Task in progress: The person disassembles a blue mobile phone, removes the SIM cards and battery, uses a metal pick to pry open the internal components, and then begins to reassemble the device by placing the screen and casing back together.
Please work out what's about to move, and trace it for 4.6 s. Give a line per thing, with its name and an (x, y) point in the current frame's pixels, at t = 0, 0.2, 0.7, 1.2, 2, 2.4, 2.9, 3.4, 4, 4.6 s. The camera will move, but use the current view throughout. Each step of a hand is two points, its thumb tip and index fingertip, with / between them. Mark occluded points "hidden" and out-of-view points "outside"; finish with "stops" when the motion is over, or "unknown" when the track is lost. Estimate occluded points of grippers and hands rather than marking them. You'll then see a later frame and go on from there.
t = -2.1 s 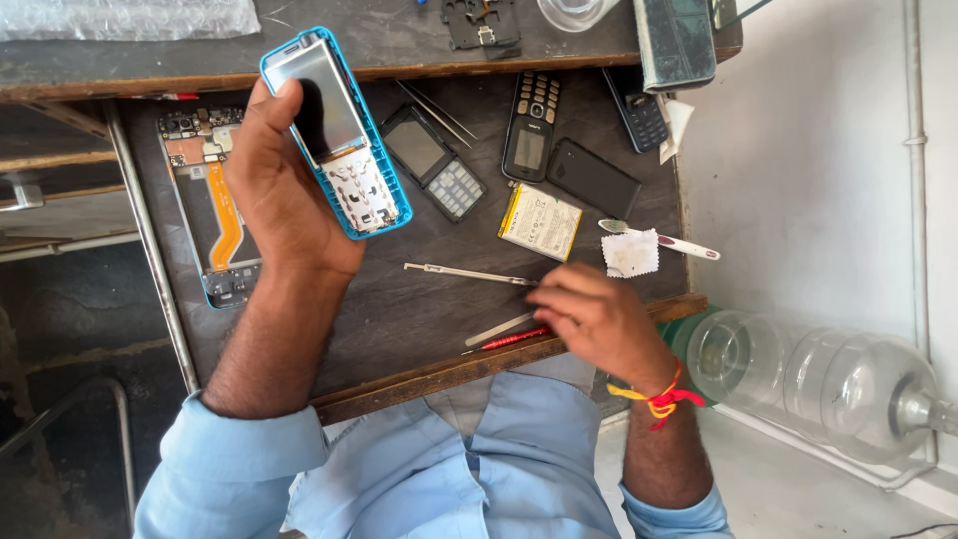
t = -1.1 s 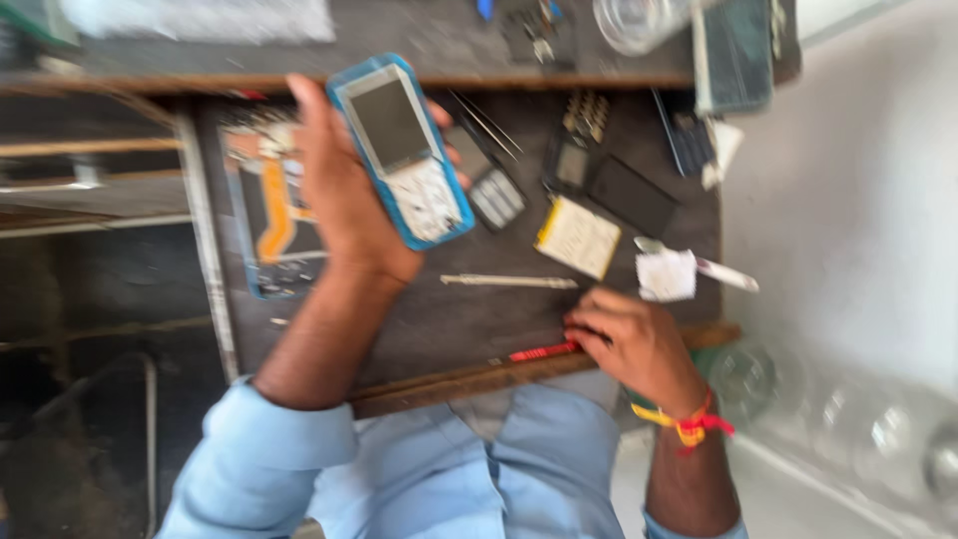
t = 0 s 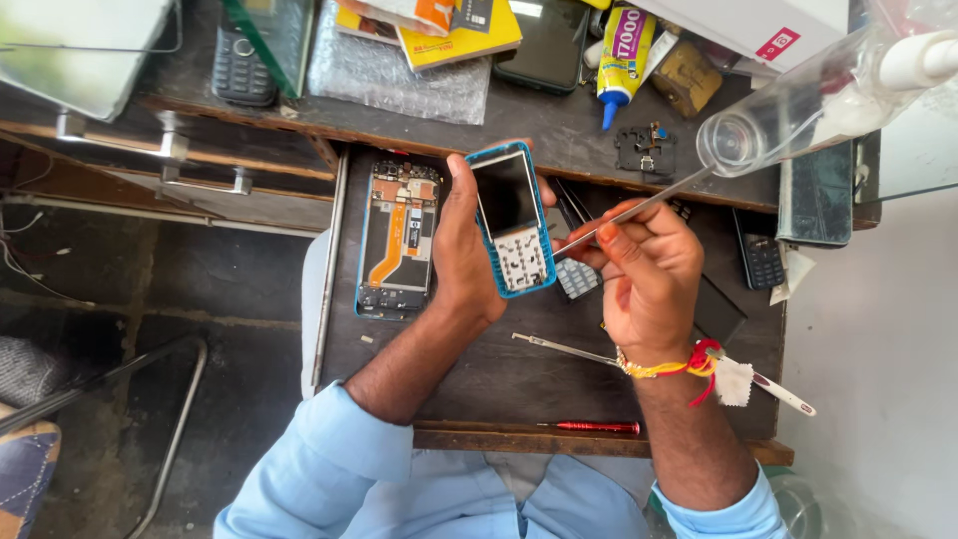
flat metal pry pick: (633, 211) (637, 208) (625, 209) stops
left hand: (446, 163)/(527, 153) (457, 167)/(534, 161) (461, 171)/(538, 164) (465, 174)/(539, 165) (464, 169)/(542, 164) (467, 168)/(543, 164) (468, 171)/(541, 173) stops
right hand: (609, 229)/(611, 217) (604, 234)/(608, 222) (596, 232)/(602, 221) (594, 232)/(600, 223) (589, 234)/(596, 223) stops

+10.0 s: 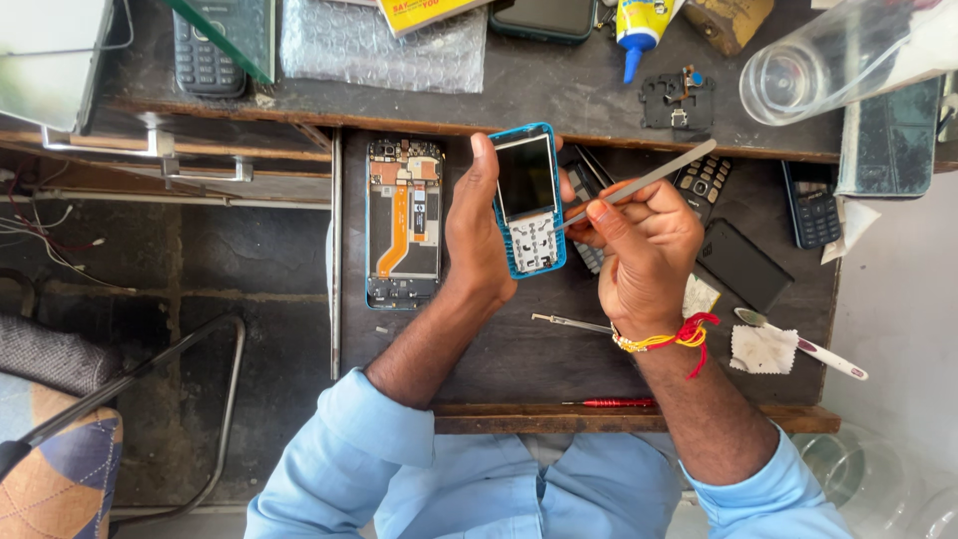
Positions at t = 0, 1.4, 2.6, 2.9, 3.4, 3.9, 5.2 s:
blue keypad phone: (528, 201) (514, 212) (507, 211) (522, 216) (530, 218) (539, 230) (541, 208)
flat metal pry pick: (636, 184) (728, 332) (571, 373) (550, 378) stops
left hand: (470, 142)/(552, 145) (440, 139)/(544, 144) (472, 135)/(515, 148) (468, 139)/(530, 157) (475, 146)/(541, 161) (482, 155)/(570, 175) (467, 128)/(579, 155)
right hand: (600, 207)/(609, 197) (707, 337)/(683, 291) (531, 373)/(536, 354) (543, 396)/(559, 386) (583, 301)/(593, 278) (519, 263)/(573, 159) (748, 294)/(792, 255)

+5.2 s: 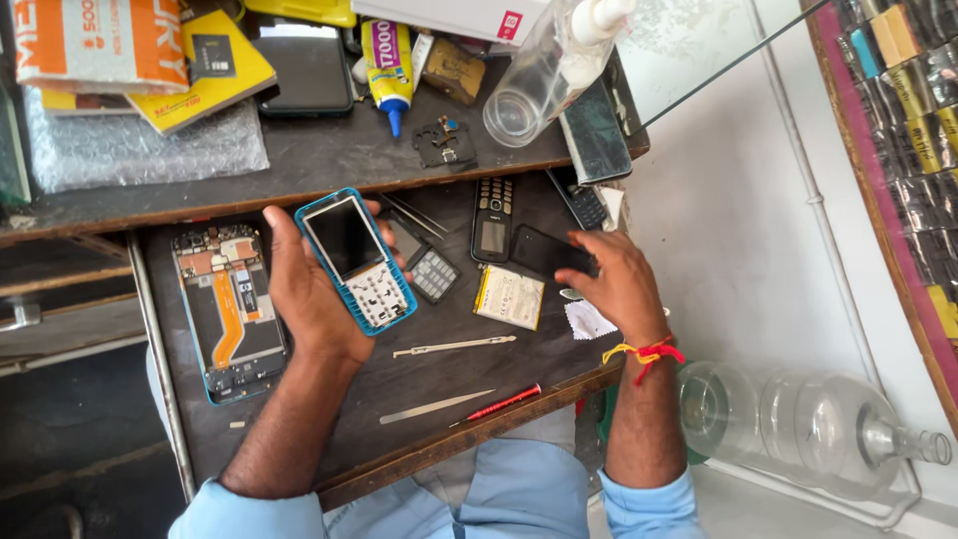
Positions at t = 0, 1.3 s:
blue keypad phone: (356, 262) (296, 282)
black phone back cover: (552, 256) (393, 263)
left hand: (262, 217)/(372, 212) (220, 222)/(314, 234)
right hand: (559, 276)/(573, 236) (438, 260)/(421, 229)

